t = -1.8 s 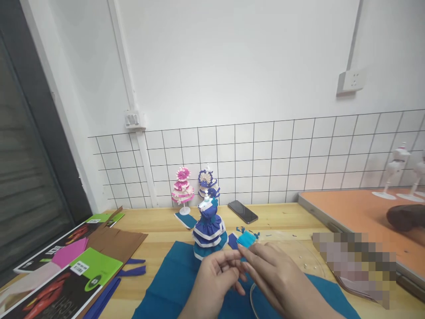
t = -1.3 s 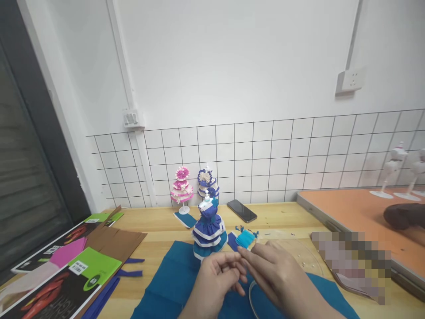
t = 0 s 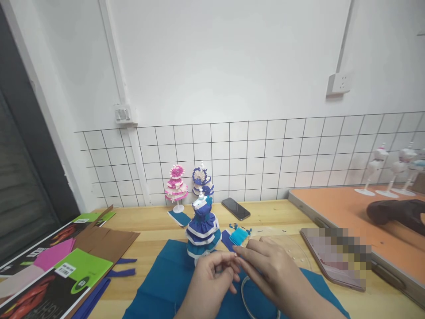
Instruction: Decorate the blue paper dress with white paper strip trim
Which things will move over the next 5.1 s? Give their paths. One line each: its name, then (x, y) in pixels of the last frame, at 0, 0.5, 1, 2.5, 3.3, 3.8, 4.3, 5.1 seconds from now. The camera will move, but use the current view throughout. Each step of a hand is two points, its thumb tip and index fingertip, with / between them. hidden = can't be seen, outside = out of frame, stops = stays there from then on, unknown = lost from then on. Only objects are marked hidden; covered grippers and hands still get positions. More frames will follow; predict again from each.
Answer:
blue paper dress on mini mannequin: (203, 230) (203, 230) (203, 230) (203, 230) (198, 226) stops
left hand: (242, 269)/(247, 266) (240, 260)/(238, 254) (237, 255)/(239, 266) (196, 230)/(195, 247) (201, 234)/(201, 244) (202, 237)/(200, 237) (201, 238)/(194, 235) (199, 236)/(193, 233)
right hand: (244, 257)/(232, 253) (245, 256)/(238, 261) (243, 257)/(244, 269) (238, 263)/(232, 267) (208, 245)/(204, 248) (205, 240)/(203, 241) (206, 238)/(202, 234) (208, 242)/(196, 227)

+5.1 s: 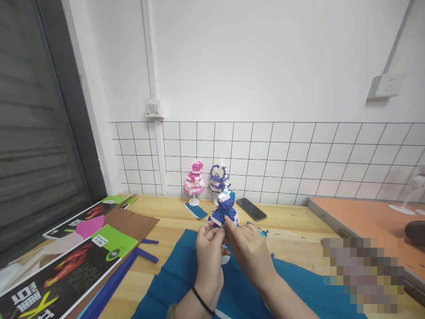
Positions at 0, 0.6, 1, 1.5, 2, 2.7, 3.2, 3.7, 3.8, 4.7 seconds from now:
right hand: (234, 233)/(224, 218) (230, 232)/(224, 219) (230, 230)/(226, 218) (231, 233)/(224, 217) (235, 234)/(229, 223) (234, 232)/(230, 221) (242, 248)/(240, 248) (257, 286)/(236, 273) (257, 286)/(235, 273) (241, 283)/(234, 265)

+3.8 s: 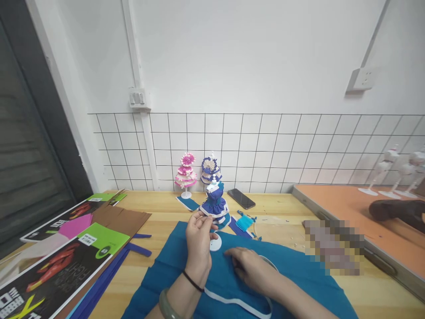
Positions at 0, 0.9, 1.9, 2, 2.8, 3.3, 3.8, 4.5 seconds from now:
small teal paper decoration: hidden (230, 262) (213, 220) (213, 219) (212, 218) (212, 217) (213, 216) hidden
right hand: (245, 267)/(226, 258) (230, 266)/(224, 251) (215, 219)/(212, 220) (215, 217)/(213, 219) (214, 214)/(215, 218) (213, 212)/(215, 218) (218, 208)/(219, 213) (236, 230)/(234, 235)

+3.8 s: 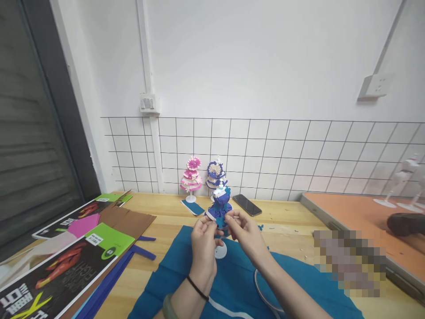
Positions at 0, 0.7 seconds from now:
right hand: (226, 214)/(226, 219) (244, 238)/(242, 242)

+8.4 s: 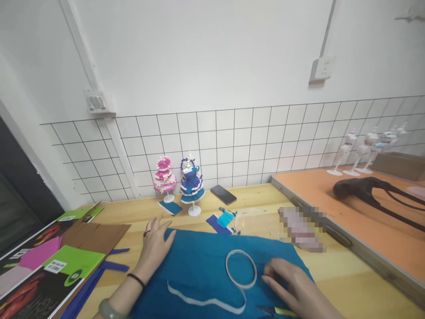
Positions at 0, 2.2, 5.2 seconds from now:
thin roll of white tape: (241, 269) (197, 237) (203, 237)
yellow and black thread snips: (278, 311) (275, 272) (343, 292)
left hand: (174, 228)/(173, 221) (157, 272)/(151, 286) (172, 304)/(181, 280)
right hand: (265, 275)/(270, 285) (275, 276)/(272, 285) (203, 244)/(205, 252)

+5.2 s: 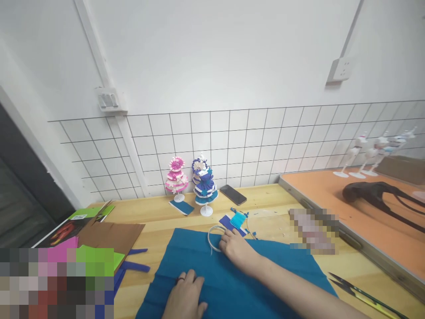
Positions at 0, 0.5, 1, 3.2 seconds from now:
thin roll of white tape: (218, 237) (269, 200) stops
right hand: (222, 246)/(225, 254) (269, 201)/(269, 196) (287, 243)/(281, 239) unknown

